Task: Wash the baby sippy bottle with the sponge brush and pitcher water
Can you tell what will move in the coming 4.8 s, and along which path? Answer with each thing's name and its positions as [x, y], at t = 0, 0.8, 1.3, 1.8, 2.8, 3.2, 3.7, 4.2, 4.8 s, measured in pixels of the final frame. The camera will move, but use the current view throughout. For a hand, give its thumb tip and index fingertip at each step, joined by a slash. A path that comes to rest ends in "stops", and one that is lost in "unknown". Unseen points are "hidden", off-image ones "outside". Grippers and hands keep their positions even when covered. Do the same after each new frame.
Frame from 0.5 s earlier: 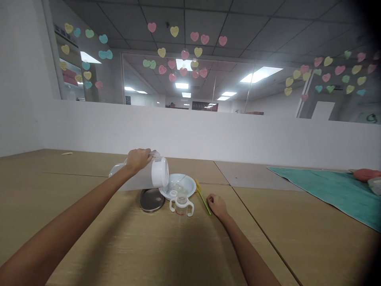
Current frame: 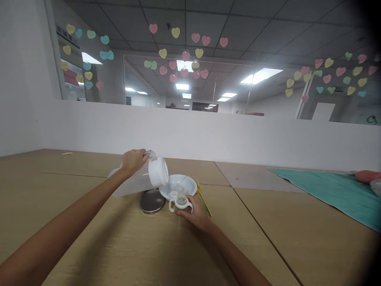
translucent plastic pitcher with white lid: [142, 176] [150, 182] [121, 179] [125, 179] stops
yellow sponge brush with green handle: [203, 199] [203, 199] [203, 199] [203, 199] [201, 196] [201, 197] [209, 186] [180, 181] [181, 184]
clear silicone nipple: hidden hidden hidden hidden hidden hidden [170, 175] [165, 181] [165, 177]
left hand: [147, 155]/[143, 156] [153, 155]/[146, 165] [97, 165]/[98, 171] [90, 176]/[81, 172] [184, 192]/[187, 191] [184, 188]/[184, 188] [172, 176]/[172, 176] [170, 183]/[169, 182] [164, 181]/[166, 180]
right hand: [179, 213]/[182, 198] [181, 212]/[183, 200] [182, 212]/[183, 201] [186, 208]/[191, 192] [204, 204]/[205, 203] [204, 204]/[205, 203] [212, 197]/[210, 196] [191, 187]/[189, 186] [191, 191]/[188, 190]

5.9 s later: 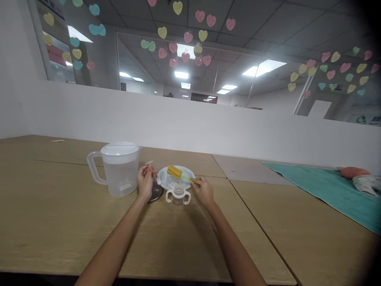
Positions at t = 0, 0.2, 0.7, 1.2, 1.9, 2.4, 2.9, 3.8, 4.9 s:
yellow sponge brush with green handle: [182, 176] [185, 175] [187, 175] [190, 175] [180, 179] [177, 180] [184, 175] [191, 173] [185, 174]
clear silicone nipple: [149, 165] [146, 167] [150, 180] hidden hidden hidden hidden hidden hidden
clear plastic bottle cap: hidden hidden hidden [168, 174] [165, 177] [161, 178] [161, 175] hidden [146, 181]
left hand: [152, 166]/[151, 167] [147, 168]/[146, 169] [152, 179]/[153, 177] [170, 178]/[171, 173] [166, 181]/[169, 172] [161, 175]/[164, 175] [161, 180]/[163, 170] [160, 175]/[164, 172] [164, 174]/[163, 172]
right hand: [192, 183]/[189, 179] [194, 182]/[192, 178] [196, 182]/[194, 178] [198, 181]/[196, 178] [195, 182]/[190, 180] [194, 185]/[187, 183] [198, 183]/[193, 179] [202, 182]/[199, 178] [199, 181]/[196, 182]

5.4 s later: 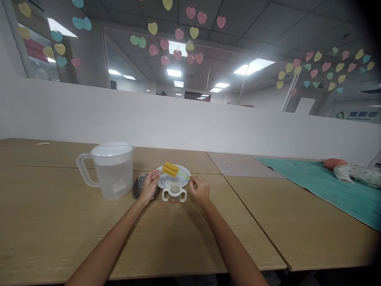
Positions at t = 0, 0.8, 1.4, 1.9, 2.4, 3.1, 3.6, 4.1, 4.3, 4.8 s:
thin bottle straw with white tip: [158, 173] [160, 173] [159, 171] [159, 171] [156, 172] [147, 193] [147, 194] stops
white screw collar ring: [168, 184] [168, 184] [168, 184] [168, 184] [168, 184] [168, 184] [167, 183] [164, 169] [158, 171] [157, 173]
left hand: [161, 174]/[160, 172] [161, 175]/[160, 173] [160, 174]/[158, 172] [158, 175]/[156, 172] [158, 176]/[154, 170] [140, 189]/[146, 185] [170, 184]/[167, 186] [162, 171]/[163, 172] [157, 172]/[159, 173] [155, 173]/[156, 171]

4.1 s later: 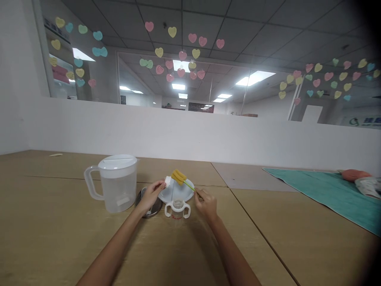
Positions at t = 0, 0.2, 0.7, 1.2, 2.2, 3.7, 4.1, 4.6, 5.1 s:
clear sippy bottle with white handles: [177, 210] [177, 210] [177, 210] [177, 210] [178, 211] [176, 210] [166, 185] [166, 175] [174, 178]
yellow sponge brush with green handle: [185, 182] [178, 189] [176, 193] [180, 191] [182, 183] [186, 180] [189, 164] [182, 174] [177, 177]
white screw collar ring: [168, 182] [162, 184] [161, 186] [148, 199] [144, 203] stops
left hand: [166, 184]/[168, 185] [161, 185]/[163, 185] [159, 185]/[160, 183] [150, 199]/[148, 193] [175, 207]/[177, 197] [181, 218]/[175, 207] [172, 187]/[166, 176] [174, 177]/[171, 167] [176, 183]/[177, 171]
right hand: [198, 193]/[194, 190] [193, 197]/[190, 195] [191, 199]/[188, 198] [194, 198]/[191, 196] [196, 194]/[194, 191] [200, 193]/[197, 189] [201, 174]/[200, 175] [197, 174]/[199, 178] [185, 176]/[186, 179]

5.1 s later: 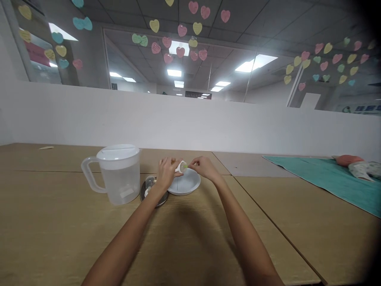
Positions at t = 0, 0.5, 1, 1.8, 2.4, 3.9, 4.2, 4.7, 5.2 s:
clear sippy bottle with white handles: [177, 168] [163, 164] [186, 202] [185, 205] stops
yellow sponge brush with green handle: [187, 165] [217, 160] [202, 181] [204, 193] stops
clear silicone nipple: hidden hidden hidden hidden hidden [180, 178] [170, 179] stops
thin wire straw brush: [177, 184] [177, 184] [177, 184] [177, 184] [174, 177] [173, 156] [168, 160] [181, 159] [182, 163]
left hand: [181, 172]/[181, 160] [172, 165]/[163, 157] [193, 207]/[186, 194] [180, 199]/[177, 189] [163, 194]/[160, 196] [178, 180]/[180, 180] [170, 180]/[173, 180] stops
right hand: [191, 165]/[192, 168] [223, 162]/[224, 164] [208, 191]/[208, 192] unknown

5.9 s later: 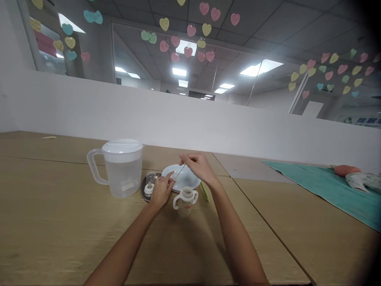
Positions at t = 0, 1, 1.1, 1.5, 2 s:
clear silicone nipple: [172, 179] [171, 176] [171, 177] [173, 179] [180, 180]
thin wire straw brush: [181, 169] [174, 171] [174, 171] [175, 174] [182, 172]
left hand: [174, 180]/[175, 177] [172, 178]/[174, 181] [173, 179]/[174, 182] [174, 180]/[174, 185] [179, 183]/[179, 187]
right hand: [180, 157]/[180, 167] [171, 170]/[172, 172] [172, 170]/[174, 172] [173, 167]/[176, 173] [184, 158]/[192, 170]

